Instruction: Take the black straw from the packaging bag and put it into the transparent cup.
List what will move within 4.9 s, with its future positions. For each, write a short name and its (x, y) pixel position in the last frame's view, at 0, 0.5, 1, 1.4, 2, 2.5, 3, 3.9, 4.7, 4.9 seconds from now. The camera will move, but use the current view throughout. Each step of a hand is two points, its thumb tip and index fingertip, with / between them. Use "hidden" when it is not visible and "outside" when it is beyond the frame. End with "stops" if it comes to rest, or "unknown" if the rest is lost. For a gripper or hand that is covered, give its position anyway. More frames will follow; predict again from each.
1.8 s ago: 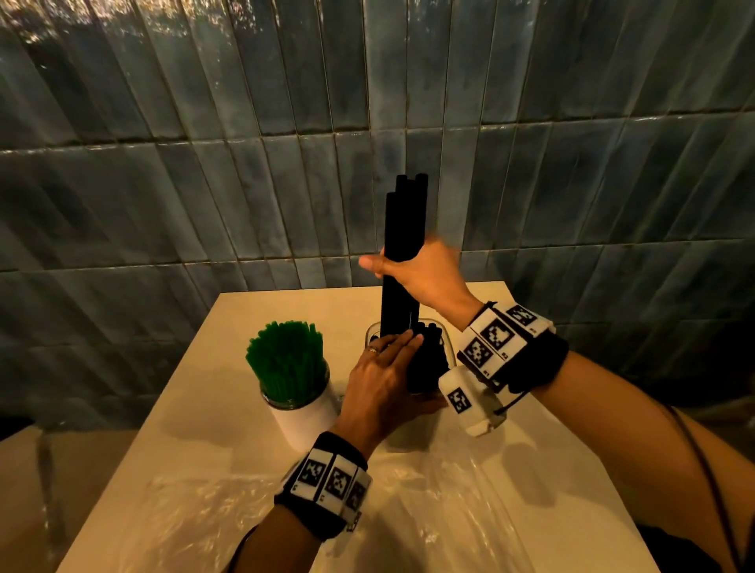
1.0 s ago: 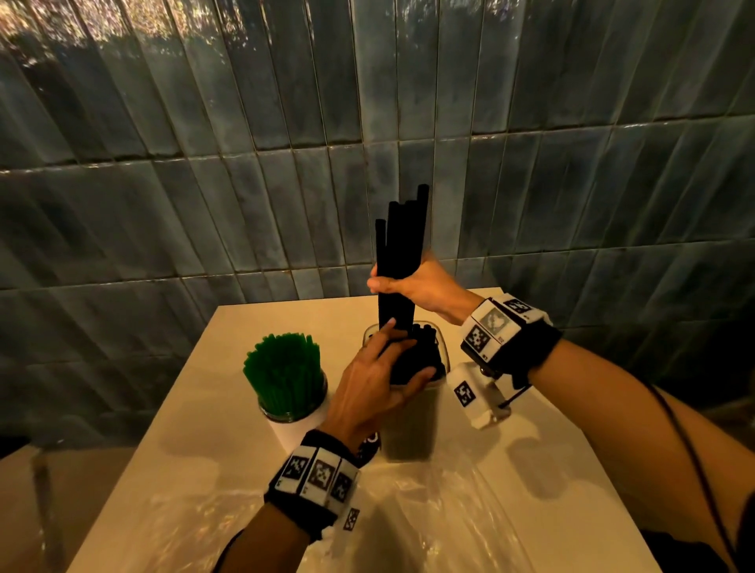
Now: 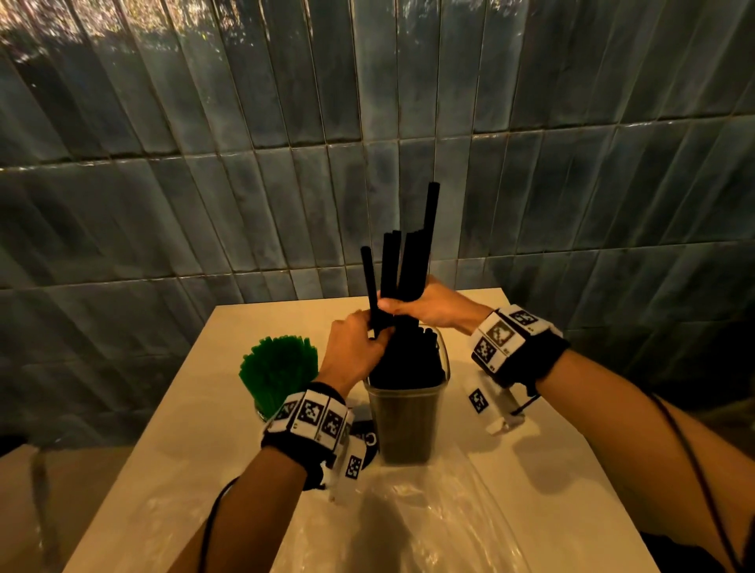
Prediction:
bundle of black straws: (399, 291) (390, 299) (397, 305) (403, 310) (402, 311) stops
single black straw: (425, 250) (433, 254) (433, 255) (423, 276) (433, 238) (408, 197) (412, 184) (410, 183) (343, 73) (339, 116)
left hand: (390, 322)/(387, 307) (393, 296)/(386, 287) (390, 273)/(345, 226) (406, 299)/(399, 264) (426, 315)/(398, 257) (410, 280)/(406, 271) (411, 267)/(407, 265) (413, 252)/(420, 247) (350, 88)/(373, 91) (364, 161)/(375, 168)
right hand: (374, 303)/(373, 295) (394, 279)/(397, 271) (434, 209)/(474, 157) (418, 240)/(418, 204) (432, 178)/(434, 136) (407, 213)/(423, 172) (407, 327)/(412, 320) (407, 329)/(407, 319) (405, 328)/(412, 321) (399, 307)/(415, 273)

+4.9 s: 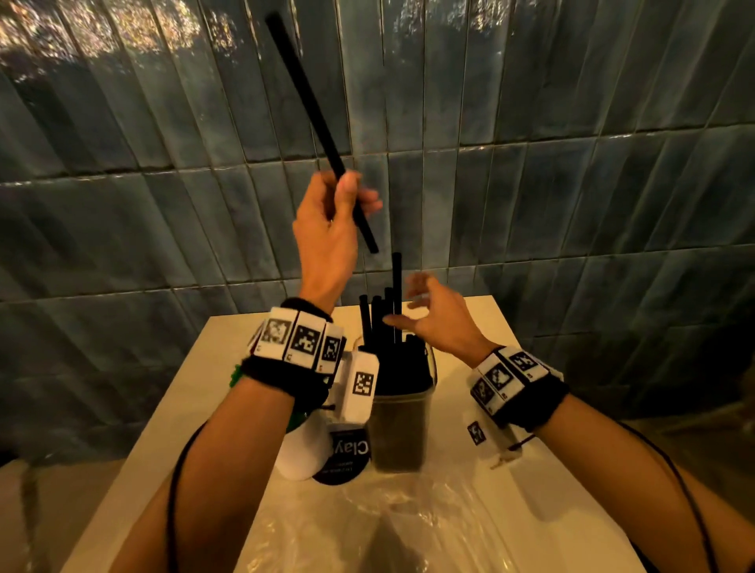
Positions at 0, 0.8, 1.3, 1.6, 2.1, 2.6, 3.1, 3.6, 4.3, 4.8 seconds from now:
bundle of black straws: (381, 324) (372, 334) (381, 343) (381, 343) hidden hidden hidden hidden hidden hidden
single black straw: (323, 135) (300, 213) (329, 224) (397, 227) (448, 252) (441, 254) (398, 298) (385, 329) hidden hidden
left hand: (348, 177)/(359, 182) (326, 236)/(331, 233) (344, 247)/(347, 246) (396, 263)/(397, 257) (439, 393)/(367, 288) (435, 395)/(378, 300) (434, 394)/(371, 299) (429, 399)/(378, 318) (423, 395)/(377, 326) (415, 406)/(339, 325)
right hand: (386, 316)/(403, 282) (374, 318)/(365, 279) (370, 320)/(364, 309) (378, 208)/(380, 188) (458, 209)/(452, 219) (451, 209)/(445, 221) (384, 307)/(384, 289) (390, 323)/(372, 301) (388, 367)/(385, 329) (382, 373)/(377, 337)

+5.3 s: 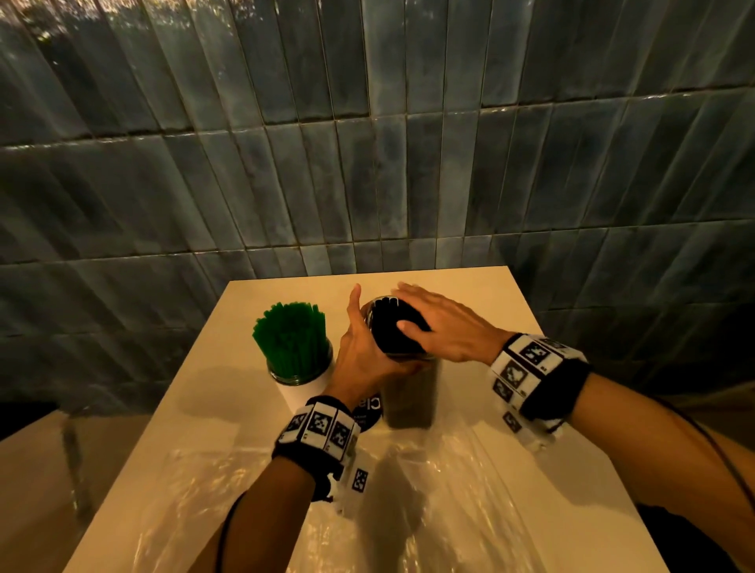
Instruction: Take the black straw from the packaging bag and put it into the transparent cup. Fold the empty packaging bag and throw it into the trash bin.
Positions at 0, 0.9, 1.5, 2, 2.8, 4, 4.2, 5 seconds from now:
clear plastic packaging bag: (432, 496) (432, 496) (432, 496) outside outside outside outside (424, 482)
left hand: (427, 362)/(359, 284) (415, 371)/(353, 293) (341, 463)/(315, 423) (318, 460)/(319, 477) (276, 426)/(282, 422) (278, 373)/(278, 373) (344, 372)/(346, 368) (330, 479)/(333, 443)
right hand: (396, 324)/(391, 290) (400, 334)/(391, 305) (461, 434)/(479, 405) (454, 428)/(457, 444) (511, 419)/(505, 424) (479, 343)/(518, 299) (365, 387)/(377, 306) (436, 270)/(433, 285)

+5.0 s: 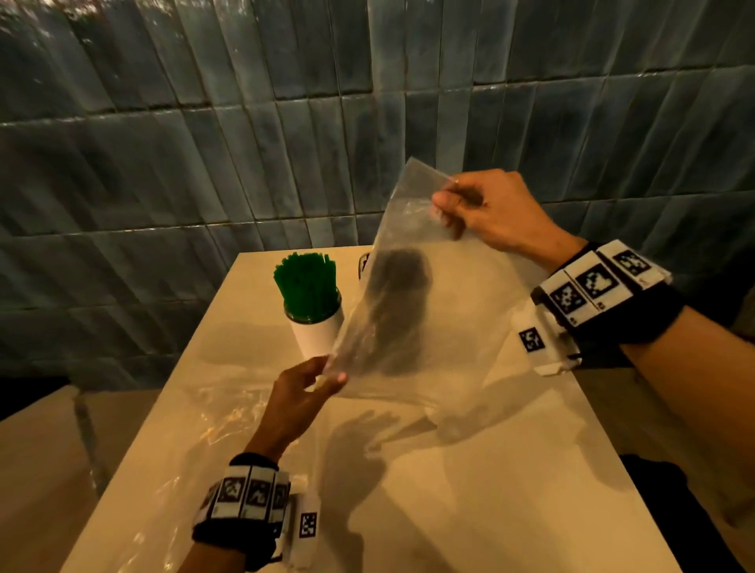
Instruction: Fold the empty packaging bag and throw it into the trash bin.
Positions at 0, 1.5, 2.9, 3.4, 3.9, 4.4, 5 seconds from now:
clear plastic packaging bag: (425, 307) (450, 334) (432, 438) (419, 442) (446, 441) stops
clear plastic packaging bag: (212, 467) (212, 467) (212, 467) (242, 466) (290, 436) (406, 335) (407, 342)
left hand: (347, 373)/(347, 354) (324, 309)/(336, 284) (407, 496)/(378, 415) (325, 449)/(283, 430) (281, 380)/(270, 381) (373, 277)/(322, 201) (270, 270)/(227, 249)
right hand: (433, 195)/(430, 210) (537, 274)/(524, 266) (449, 481)/(463, 398) (448, 483)/(465, 405) (425, 439)/(441, 379) (382, 292)/(357, 311) (484, 244)/(470, 251)

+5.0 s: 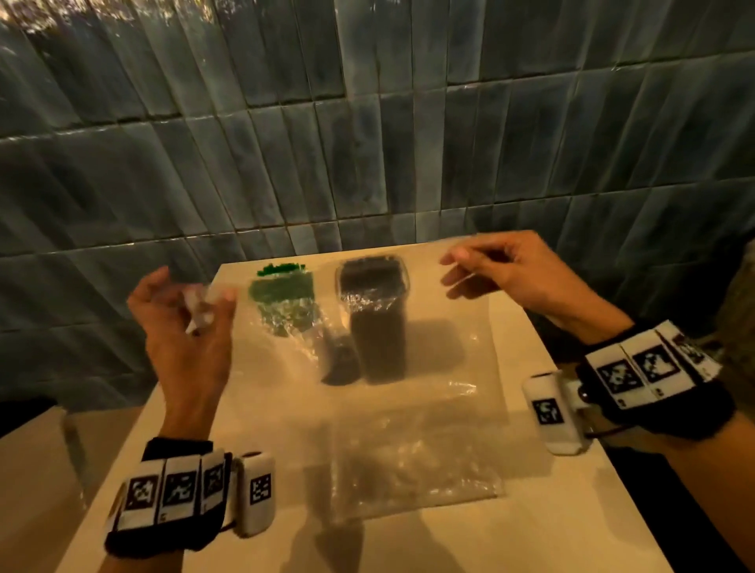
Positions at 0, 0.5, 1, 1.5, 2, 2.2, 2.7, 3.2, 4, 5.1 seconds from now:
clear plastic packaging bag: (415, 463) (415, 463) (415, 463) (415, 463) (415, 463) (415, 463) (415, 463) (418, 456) (397, 451) (383, 357)
clear plastic packaging bag: (360, 366) (370, 313) (332, 295) (343, 312) (417, 342) (398, 318) (401, 422) (413, 443) (397, 443) (383, 352)
left hand: (232, 288)/(185, 268) (300, 269)/(308, 262) (226, 263)/(241, 258) (220, 270)/(247, 279) (311, 322)/(320, 325) (306, 310)/(305, 284) (350, 411)/(308, 359) (371, 488)/(345, 442) (391, 438)/(361, 369) (354, 359)/(357, 371)
right hand: (452, 251)/(438, 259) (433, 274)/(424, 266) (442, 320)/(427, 305) (463, 284)/(448, 290) (532, 243)/(514, 243) (505, 246)/(495, 228) (473, 427)/(463, 407) (486, 470)/(490, 457) (461, 420)/(447, 399) (433, 367)/(420, 360)

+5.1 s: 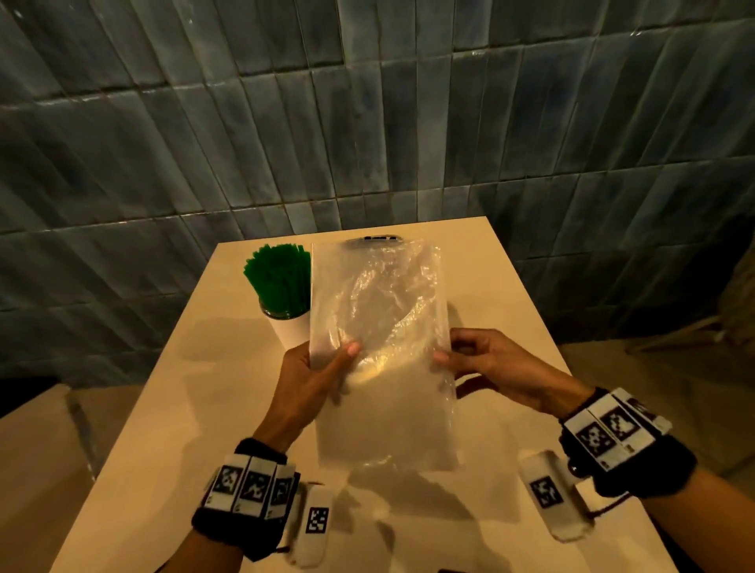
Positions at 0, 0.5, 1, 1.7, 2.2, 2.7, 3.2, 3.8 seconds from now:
clear plastic packaging bag: (385, 357) (396, 345) (413, 383) (402, 343) (398, 323) (396, 370) (396, 337) (419, 359)
clear plastic packaging bag: (385, 352) (397, 340) (416, 375) (404, 340) (402, 320) (402, 365) (399, 335) (417, 358)
left hand: (354, 345)/(356, 357) (342, 343)/(352, 320) (346, 335)/(349, 334) (327, 314)/(331, 291) (380, 355)/(376, 334) (394, 364)/(389, 334) (385, 330)/(380, 316) (370, 353)/(378, 337)
right hand: (435, 354)/(422, 346) (459, 328)/(441, 319) (466, 320)/(455, 307) (442, 315)/(459, 299) (430, 336)/(430, 295) (431, 343)/(411, 302) (424, 343)/(410, 336) (468, 342)/(445, 342)

